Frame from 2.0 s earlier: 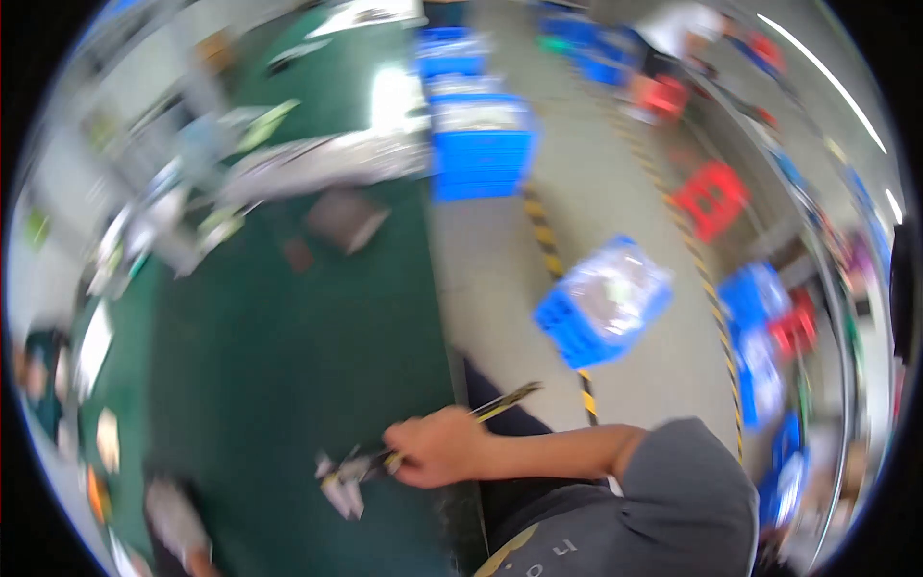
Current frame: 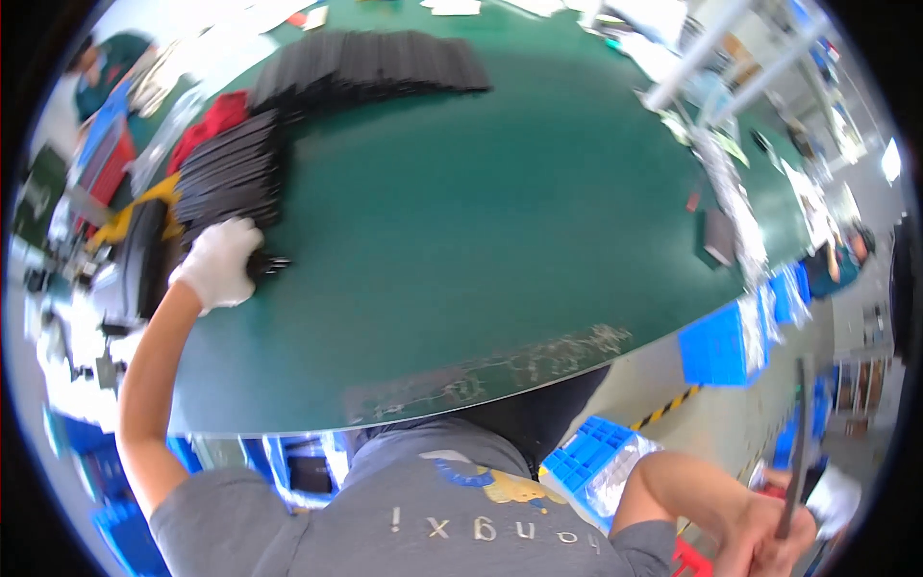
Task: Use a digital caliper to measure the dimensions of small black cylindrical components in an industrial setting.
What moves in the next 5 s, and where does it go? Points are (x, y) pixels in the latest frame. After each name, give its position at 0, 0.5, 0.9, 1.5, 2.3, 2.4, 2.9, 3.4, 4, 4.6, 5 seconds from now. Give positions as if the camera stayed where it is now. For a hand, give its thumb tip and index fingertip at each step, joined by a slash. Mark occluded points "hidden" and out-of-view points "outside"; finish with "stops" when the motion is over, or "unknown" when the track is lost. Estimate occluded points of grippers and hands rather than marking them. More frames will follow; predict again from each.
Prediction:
digital caliper: (795, 469) (694, 388) (576, 393) (581, 410) (699, 417) (706, 379) (707, 362) (696, 330) (686, 327) stops
bundle of black rods: (263, 264) (276, 248) (304, 199) (597, 218) (581, 293) (574, 292) (586, 305) (577, 331) stops
left hand: (249, 266)/(259, 244) (256, 255)/(264, 236) (312, 200)/(321, 182) (621, 224)/(621, 209) (608, 311)/(617, 302) (601, 313)/(609, 303) (611, 325)/(627, 312) (609, 349)/(634, 326) (605, 349)/(636, 330) (598, 343)/(640, 317) (604, 340)/(633, 315)
right hand: outside (688, 399)/(669, 417) (569, 404)/(565, 420) (570, 414)/(568, 428) (681, 432)/(698, 435) (697, 405)/(725, 415) (707, 382)/(746, 380) (687, 375)/(717, 359) (678, 369)/(711, 370) (681, 375)/(711, 364) (675, 371)/(709, 376)

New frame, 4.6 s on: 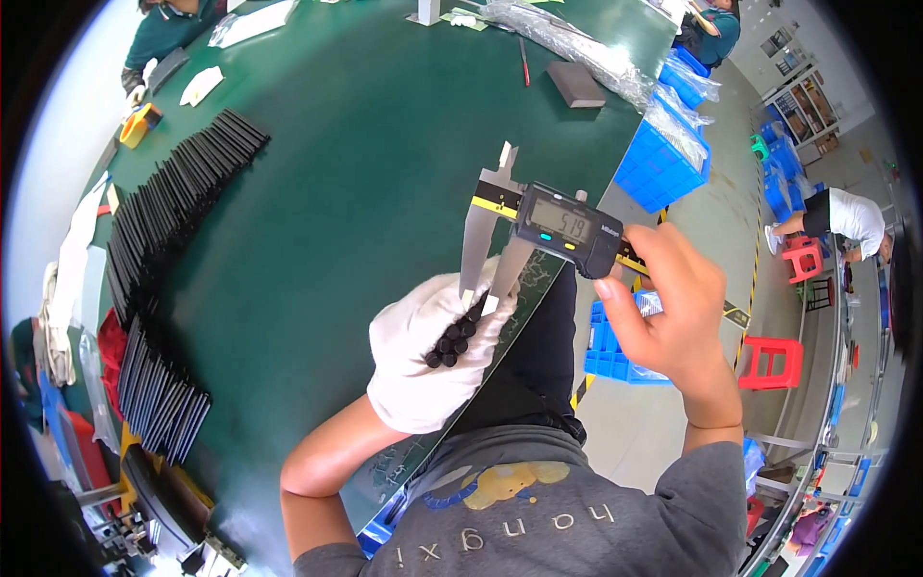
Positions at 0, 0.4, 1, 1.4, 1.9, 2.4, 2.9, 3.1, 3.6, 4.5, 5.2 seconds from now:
digital caliper: (568, 231) (566, 229) (570, 221) (581, 215) (552, 214) (545, 223) (542, 202) (539, 205) (540, 208) (514, 225) (518, 203)
bundle of black rods: (456, 336) (457, 334) (459, 319) (476, 316) (476, 321) (481, 324) (479, 324) (476, 326) (476, 331) (465, 347) (479, 337)
left hand: (491, 314)/(501, 272) (495, 306)/(495, 272) (492, 298)/(492, 270) (515, 313)/(526, 285) (507, 367)/(534, 350) (500, 380)/(532, 363) (494, 382)/(526, 365) (491, 386)/(527, 369) (484, 392)/(521, 375) (473, 397)/(504, 384) (483, 391)/(515, 373)
right hand: (598, 278)/(623, 243) (588, 279)/(630, 256) (594, 273)/(622, 244) (604, 265)/(632, 235) (580, 252)/(604, 211) (576, 258)/(606, 211) (577, 236)/(591, 194) (569, 238)/(590, 195) (563, 237)/(592, 185) (546, 242)/(582, 186) (545, 226)/(579, 175)

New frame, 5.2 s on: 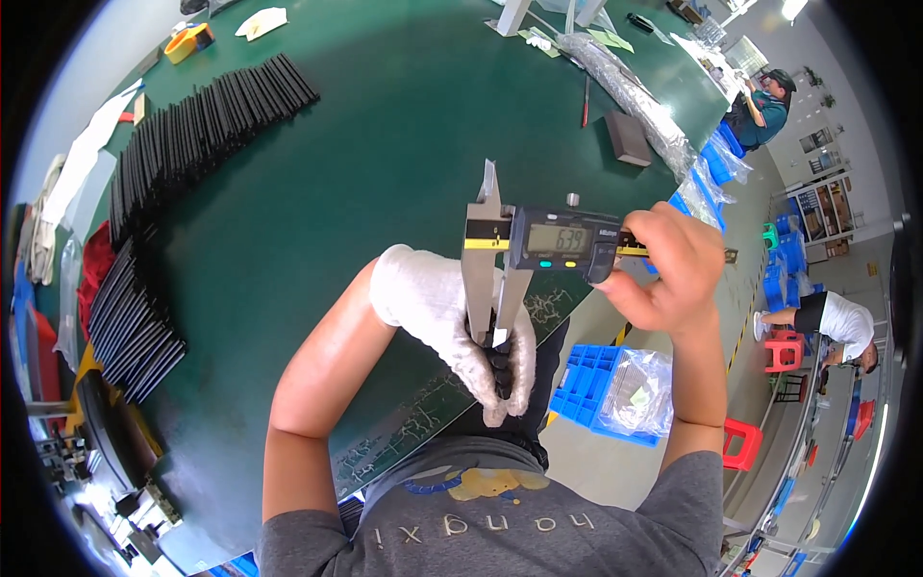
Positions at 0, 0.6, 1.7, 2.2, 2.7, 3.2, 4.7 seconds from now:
digital caliper: (564, 242) (571, 242) (573, 220) (604, 256) (592, 257) (574, 258) (595, 254)
bundle of black rods: (495, 361) (490, 358) (486, 353) (487, 328) (491, 320) (478, 323) (490, 316)
left hand: (488, 413)/(519, 401) (481, 413)/(510, 405) (481, 420)/(502, 413) (522, 316)/(529, 279) (528, 302)/(535, 272) (530, 296)/(528, 279) (524, 308)/(532, 275)
right hand: (582, 271)/(627, 233) (588, 275)/(626, 236) (589, 252)/(632, 212) (620, 311)/(651, 276) (609, 310)/(650, 291) (596, 310)/(649, 300) (613, 301)/(659, 287)

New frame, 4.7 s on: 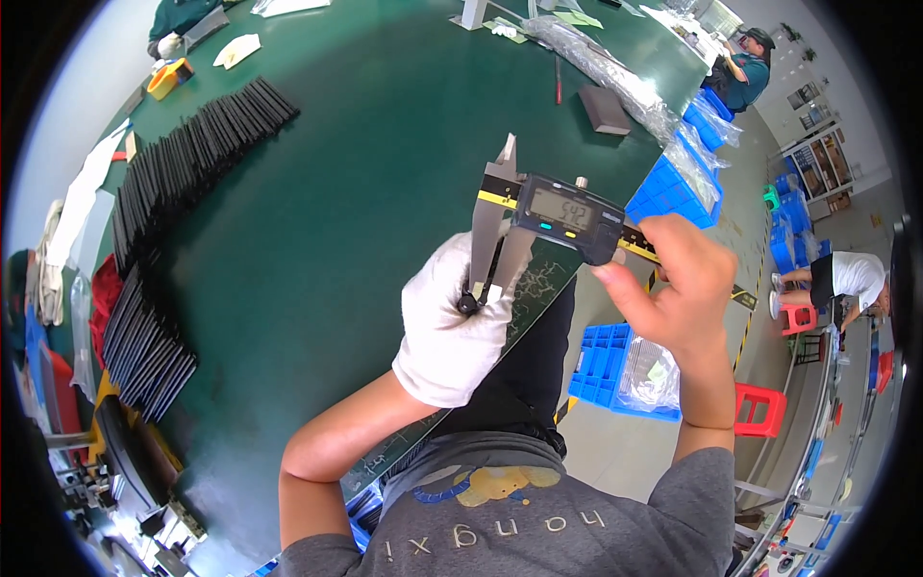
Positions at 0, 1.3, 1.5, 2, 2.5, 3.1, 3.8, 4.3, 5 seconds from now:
digital caliper: (568, 219) (541, 226) (547, 229) (556, 299) (576, 270) (583, 223) (464, 205) (586, 233) (580, 250)
bundle of black rods: (473, 294) (455, 290) (460, 292) (437, 278) (401, 259) (488, 278) (463, 276) (436, 261) (431, 312)
left hand: (507, 283)/(509, 248) (495, 259)/(493, 233) (512, 251)/(501, 231) (399, 162)/(401, 181) (362, 185)/(360, 207) (425, 251)/(435, 259) (481, 296)/(463, 233) (473, 256)/(469, 237) (474, 297)/(478, 273)
right hand: (593, 263)/(639, 243) (572, 272)/(628, 260) (579, 274)/(628, 254) (541, 315)/(550, 324) (566, 282)/(569, 295) (479, 300)/(512, 246) (435, 284)/(462, 259) (594, 282)/(610, 260) (609, 294)/(653, 274)

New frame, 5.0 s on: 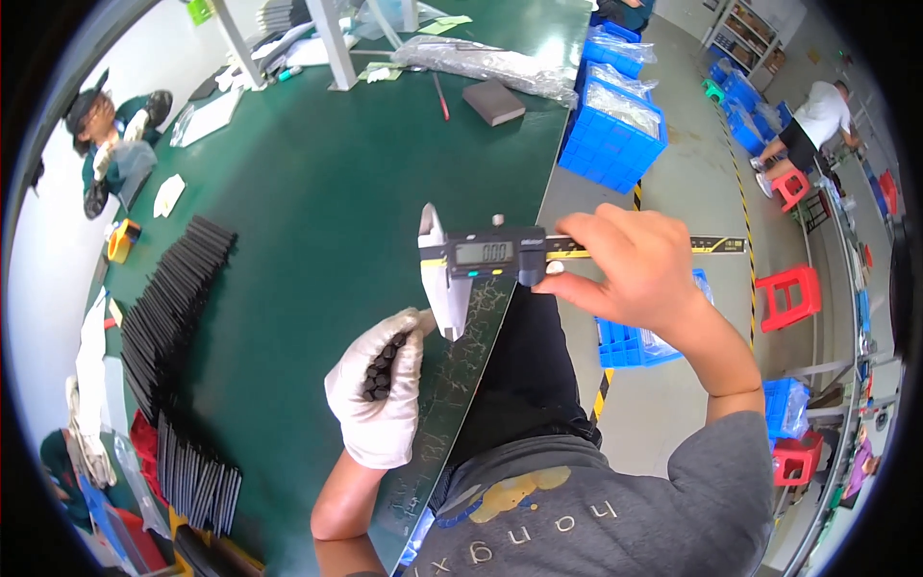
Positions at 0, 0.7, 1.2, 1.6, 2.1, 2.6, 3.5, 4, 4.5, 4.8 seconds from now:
digital caliper: (496, 255) (488, 246) (484, 254) (488, 247) (476, 254) (477, 253) (461, 270) (471, 262) (456, 271) (487, 261)
bundle of black rods: (384, 366) (405, 378) (400, 384) (412, 381) (407, 383) (406, 378) (401, 382) (408, 377) (400, 383) (408, 372)
left hand: (417, 339)/(410, 318) (442, 345)/(423, 325) (444, 352)/(427, 330) (439, 353)/(432, 327) (440, 358)/(432, 326) (433, 345)/(416, 317) (433, 340)/(415, 322) (434, 343)/(412, 322) (435, 340)/(413, 319) (428, 344)/(411, 310)
right hand: (544, 283)/(580, 244) (525, 284)/(537, 246) (519, 292)/(547, 251) (525, 286)/(534, 242) (511, 291)/(538, 251) (521, 295)/(525, 254) (498, 310)/(534, 276) (504, 307)/(534, 266) (500, 308)/(543, 270) (527, 305)/(540, 268)

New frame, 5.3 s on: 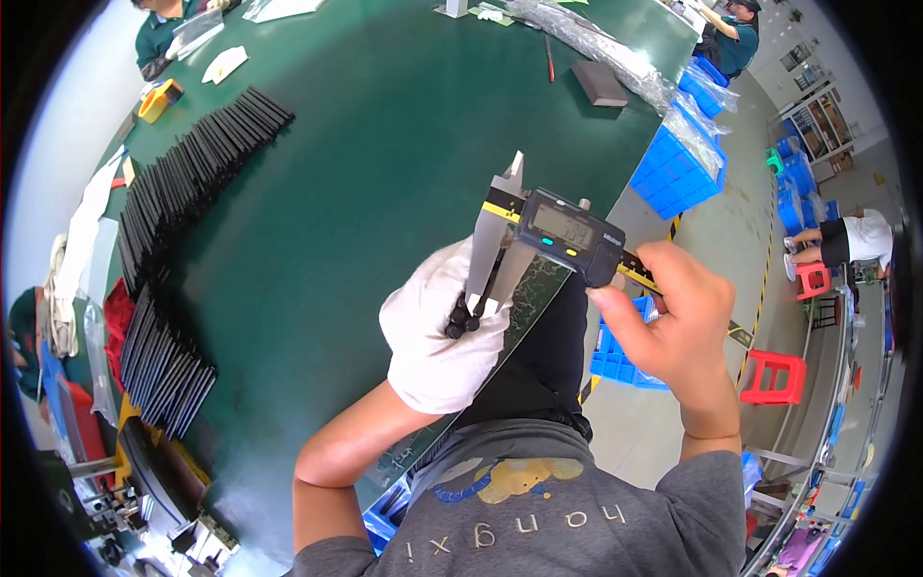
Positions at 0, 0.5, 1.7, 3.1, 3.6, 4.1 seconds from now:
digital caliper: (571, 237) (566, 234) (549, 190) (520, 181) (533, 178) (533, 178)
bundle of black rods: (464, 313) (466, 316) (484, 310) (487, 324) (485, 315) (492, 300)
left hand: (495, 298)/(492, 243) (499, 301)/(503, 258) (517, 348)/(543, 323) (505, 380)/(535, 364) (506, 370)/(535, 352) (520, 345)/(546, 327)
right hand: (593, 290)/(634, 270) (593, 283)/(627, 254) (571, 230)/(601, 185) (551, 206)/(580, 157) (566, 216)/(584, 168) (565, 220)/(594, 182)

